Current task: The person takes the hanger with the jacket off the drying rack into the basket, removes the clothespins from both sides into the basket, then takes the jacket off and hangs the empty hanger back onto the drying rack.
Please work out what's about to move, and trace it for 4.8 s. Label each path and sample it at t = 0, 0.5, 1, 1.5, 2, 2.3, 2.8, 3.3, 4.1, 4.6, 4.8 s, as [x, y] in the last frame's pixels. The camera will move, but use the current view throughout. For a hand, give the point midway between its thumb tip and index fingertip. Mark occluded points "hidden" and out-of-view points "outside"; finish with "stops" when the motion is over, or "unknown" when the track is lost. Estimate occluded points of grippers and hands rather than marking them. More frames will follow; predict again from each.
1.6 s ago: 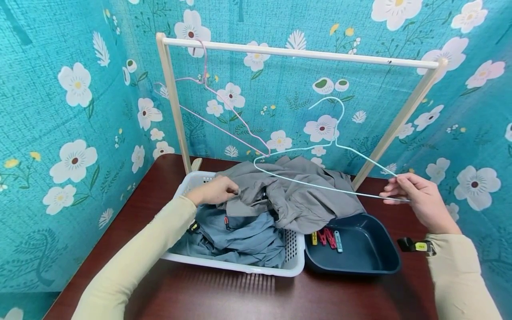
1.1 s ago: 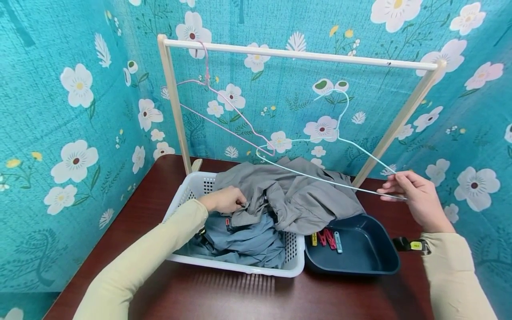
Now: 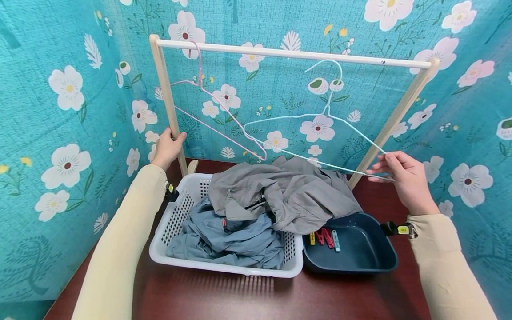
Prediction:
mint green wire hanger: [322, 140] [315, 122] [300, 116] [281, 116] [259, 118] [252, 116] [245, 119] stops
left hand: [184, 131] [183, 136] [183, 136] [183, 136] [183, 136] [183, 136] [183, 139] [203, 163] [240, 177] [237, 176] [235, 172]
right hand: [385, 159] [374, 143] [360, 134] [339, 131] [315, 130] [305, 131] [306, 146] [342, 181] [333, 200] [330, 201] [333, 198]

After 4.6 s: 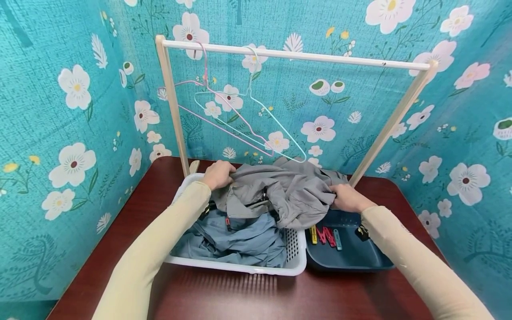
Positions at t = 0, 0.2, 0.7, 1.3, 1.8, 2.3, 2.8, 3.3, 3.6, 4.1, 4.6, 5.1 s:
gray jacket: [282, 191] [280, 190] [278, 192] [278, 198] [277, 198] [277, 197] [274, 197] [275, 201] [273, 200] stops
left hand: [239, 175] [238, 172] [240, 159] [257, 203] [244, 171] [261, 177] [260, 167] [257, 211] [250, 181] [250, 168] [258, 172] [249, 165]
right hand: [332, 201] [335, 197] [327, 182] [312, 196] [338, 190] [319, 178] [293, 183] [282, 195] [313, 191] [322, 180] [308, 175] [306, 168]

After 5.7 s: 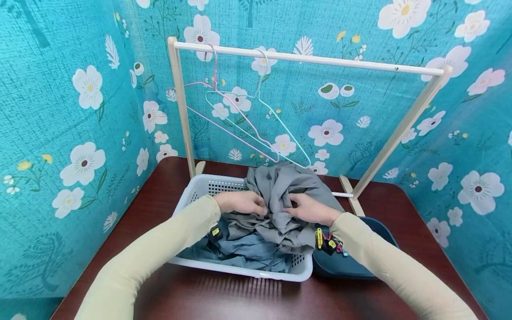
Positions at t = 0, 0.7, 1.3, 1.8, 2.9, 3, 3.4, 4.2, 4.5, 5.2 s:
left hand: [271, 211] [252, 165] [269, 174] [271, 167] [264, 200] [262, 191] [254, 172] [269, 173] [267, 161] [261, 212]
right hand: [289, 209] [332, 184] [314, 179] [319, 178] [292, 193] [299, 184] [319, 179] [302, 173] [306, 163] [289, 203]

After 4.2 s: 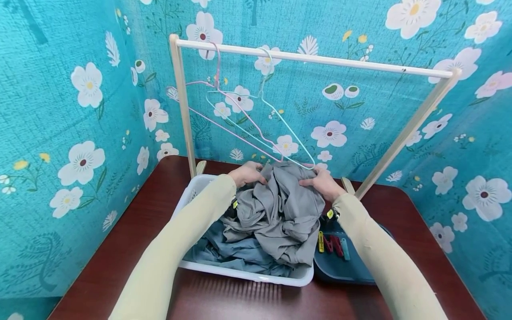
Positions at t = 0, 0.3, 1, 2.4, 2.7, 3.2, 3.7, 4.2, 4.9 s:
gray jacket: [277, 211] [276, 207] [273, 216] [276, 213] [274, 213] [269, 226] [268, 224] [266, 224] [264, 228]
left hand: [271, 174] [269, 162] [262, 214] [257, 177] [254, 168] [250, 209] [244, 192] [268, 194] [252, 218]
right hand: [305, 174] [309, 165] [291, 206] [307, 179] [308, 179] [291, 211] [309, 201] [294, 214] [284, 217]

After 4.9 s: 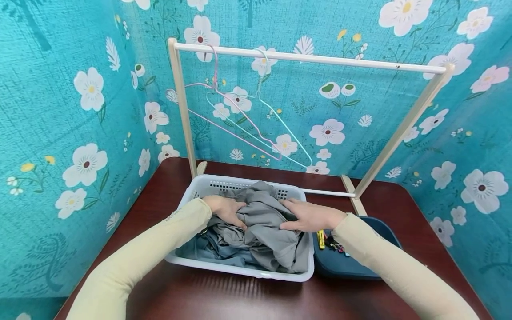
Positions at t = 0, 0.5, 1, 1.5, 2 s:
gray jacket: [264, 226] [262, 226] [258, 228] [254, 231] [255, 232]
left hand: [252, 216] [262, 208] [245, 219] [244, 224] [244, 225]
right hand: [284, 214] [284, 233] [271, 224] stops

